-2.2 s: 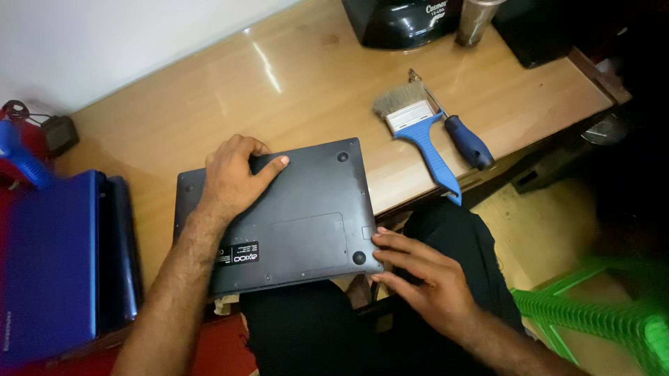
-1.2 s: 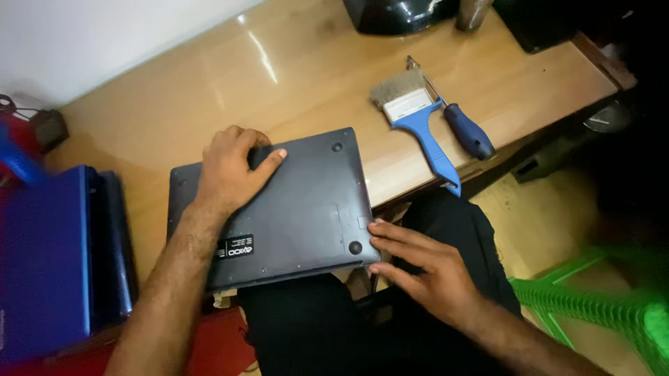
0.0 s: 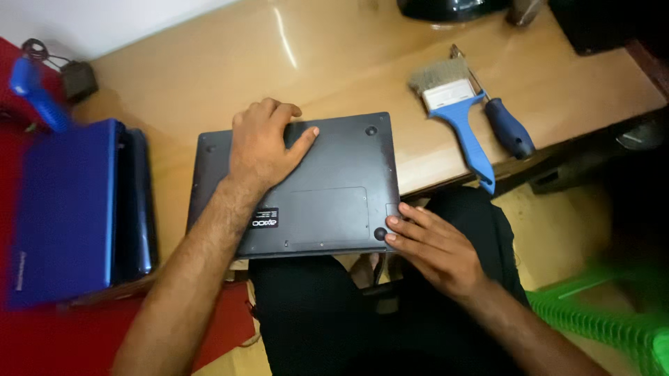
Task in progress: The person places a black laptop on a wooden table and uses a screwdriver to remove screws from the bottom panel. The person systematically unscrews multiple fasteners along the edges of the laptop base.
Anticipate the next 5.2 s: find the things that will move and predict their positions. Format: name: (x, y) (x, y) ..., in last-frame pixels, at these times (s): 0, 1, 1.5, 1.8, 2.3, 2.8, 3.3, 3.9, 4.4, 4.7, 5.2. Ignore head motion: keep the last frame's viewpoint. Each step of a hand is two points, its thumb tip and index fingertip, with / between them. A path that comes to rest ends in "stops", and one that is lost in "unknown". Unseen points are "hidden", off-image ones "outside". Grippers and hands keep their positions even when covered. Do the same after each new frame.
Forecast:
black Axioo laptop: (296, 186) (305, 185) (313, 175) (309, 175) (309, 176) (311, 175) (304, 176) (307, 182) (306, 182) (313, 180) (259, 196)
left hand: (316, 135)/(298, 121) (218, 271)/(191, 258) (249, 275)/(234, 273) (244, 279)/(234, 274) (261, 274)/(242, 262) (255, 276)/(244, 263) (242, 279)/(244, 271) (262, 291)/(262, 285) (239, 280)/(242, 268) (235, 280)/(243, 269) (241, 280)/(226, 273)
right hand: (398, 255)/(387, 245) (423, 246)/(410, 214) (431, 212)/(431, 188) (432, 208)/(428, 185) (414, 215)/(407, 179) (416, 213)/(410, 180) (410, 203)/(404, 174) (387, 240)/(363, 195) (398, 231)/(371, 196) (410, 233)/(381, 193) (280, 306)/(234, 242)

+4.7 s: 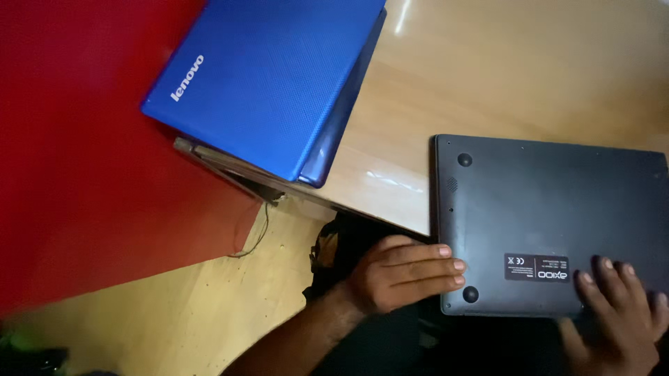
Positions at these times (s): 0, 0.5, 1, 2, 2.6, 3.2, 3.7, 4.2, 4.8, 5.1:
black Axioo laptop: (562, 230) (562, 228) (578, 242) (609, 283) (543, 252) (558, 257) (545, 246) (561, 248) (518, 216) (512, 220)
left hand: (442, 282)/(464, 281) (432, 280)/(435, 267) (432, 276)/(443, 267) (535, 358)/(548, 298) (496, 231)/(520, 197) outside/(556, 348) (487, 368)/(546, 357) (513, 375)/(533, 372) (408, 300)/(429, 284) (388, 289)/(417, 278)
right hand: (561, 329)/(583, 280) (431, 324)/(456, 237) (424, 319)/(448, 245) outside (492, 370)/(479, 363) outside/(537, 356) (575, 367)/(524, 342) (549, 373)/(509, 349) (514, 372)/(492, 335) (508, 352)/(473, 339)

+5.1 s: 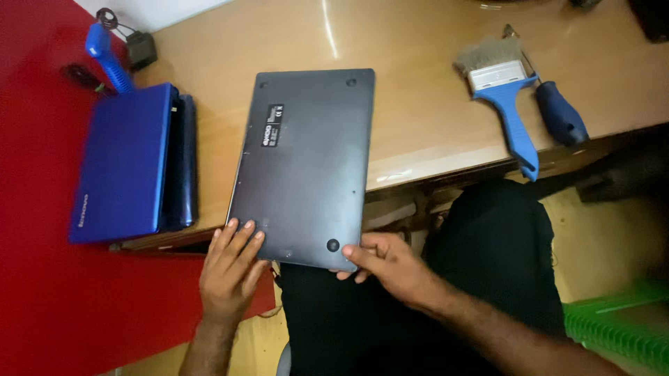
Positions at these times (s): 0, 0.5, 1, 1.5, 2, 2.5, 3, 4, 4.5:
black Axioo laptop: (304, 167) (314, 177) (320, 176) (312, 167) (311, 169) (309, 166) (313, 163) (315, 149) (316, 154)
blue-handled screwdriver: (548, 94) (548, 94) (548, 94) (548, 94) (548, 94) (548, 94) (548, 94) (532, 183) (457, 280)
left hand: (267, 262)/(261, 242) (232, 261)/(241, 232) (294, 285)/(310, 242) (256, 261)/(276, 232) (258, 262)/(274, 231) (283, 259)/(286, 229) (298, 248)/(296, 223) (304, 264)/(298, 243) (332, 304)/(335, 286)
right hand: (344, 255)/(335, 261) (356, 239)/(348, 238) (352, 230)/(345, 243) (360, 210)/(352, 220) (421, 184)/(397, 208) (424, 183)/(402, 208) (556, 134)/(600, 92) (586, 228)/(597, 188) (563, 299)/(538, 261)

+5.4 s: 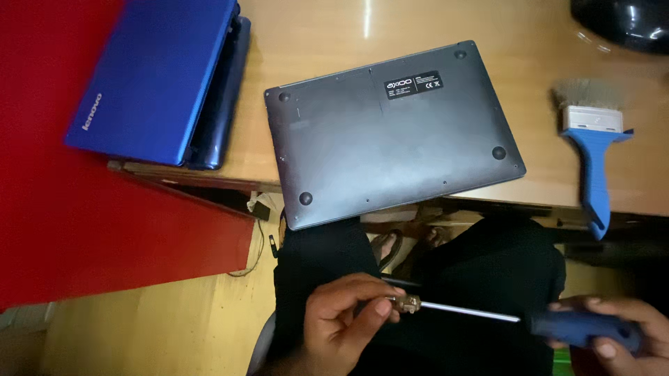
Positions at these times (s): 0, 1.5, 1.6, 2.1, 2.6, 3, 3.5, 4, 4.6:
blue-handled screwdriver: (533, 322) (500, 320) (498, 316) (501, 311) (500, 309) (523, 304) (519, 303) (518, 310) (506, 317)
left hand: (389, 305)/(402, 297) (380, 310)/(381, 303) (376, 301)/(377, 296) (394, 303)/(387, 301) (377, 309)/(368, 310) (363, 278)/(368, 262) (375, 286)/(379, 271) (380, 281)/(387, 267) (372, 295)/(387, 275)
right hand: (597, 347)/(589, 307) (554, 328)/(540, 309) (552, 327)/(539, 306) (563, 314)/(547, 301) (559, 306)/(535, 293) (587, 310)/(563, 293) (579, 308)/(559, 294) (585, 333)/(583, 308) (561, 344)/(558, 314)

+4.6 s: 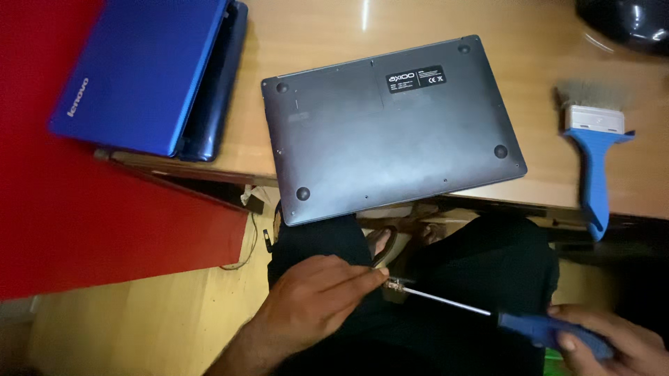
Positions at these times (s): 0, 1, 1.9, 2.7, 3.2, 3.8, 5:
blue-handled screwdriver: (504, 319) (531, 324) (569, 289) (622, 277) (613, 250) (600, 211) (578, 188)
left hand: (370, 295)/(386, 276) (383, 300)/(389, 281) (388, 281)/(385, 246) (429, 243)/(436, 191) (433, 231)/(437, 192) (431, 236)/(435, 195) (431, 237)/(434, 194)
right hand: (555, 345)/(553, 315) (607, 372)/(582, 311) (646, 319)/(629, 287) outside unknown

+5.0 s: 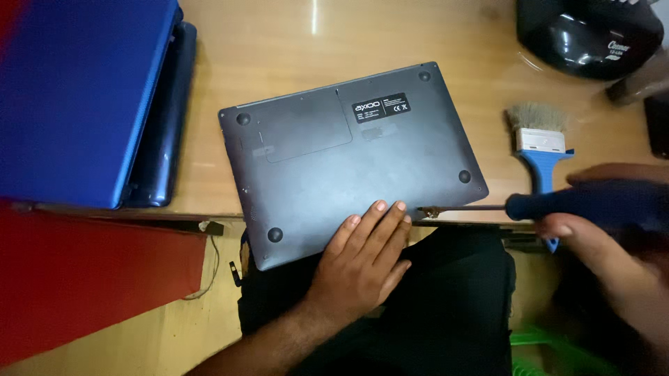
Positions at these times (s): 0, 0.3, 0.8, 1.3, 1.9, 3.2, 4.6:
black Axioo laptop: (352, 164) (356, 166) (365, 169) (367, 170) (373, 171) (378, 167) (384, 165)
blue-handled screwdriver: (533, 207) (518, 199) (503, 175) (498, 173) (499, 185) (496, 168) (488, 183)
left hand: (409, 267)/(410, 225) (413, 266)/(410, 226) (436, 217)/(436, 186) (436, 217)/(434, 208) (439, 218)/(445, 206) (453, 218)/(446, 211) (449, 212)/(456, 207)
right hand: (557, 232)/(555, 224) (503, 212)/(572, 195) (474, 173)/(570, 177) (464, 183)/(541, 141) (505, 176)/(600, 190) (484, 191)/(567, 157) (567, 204)/(513, 161)

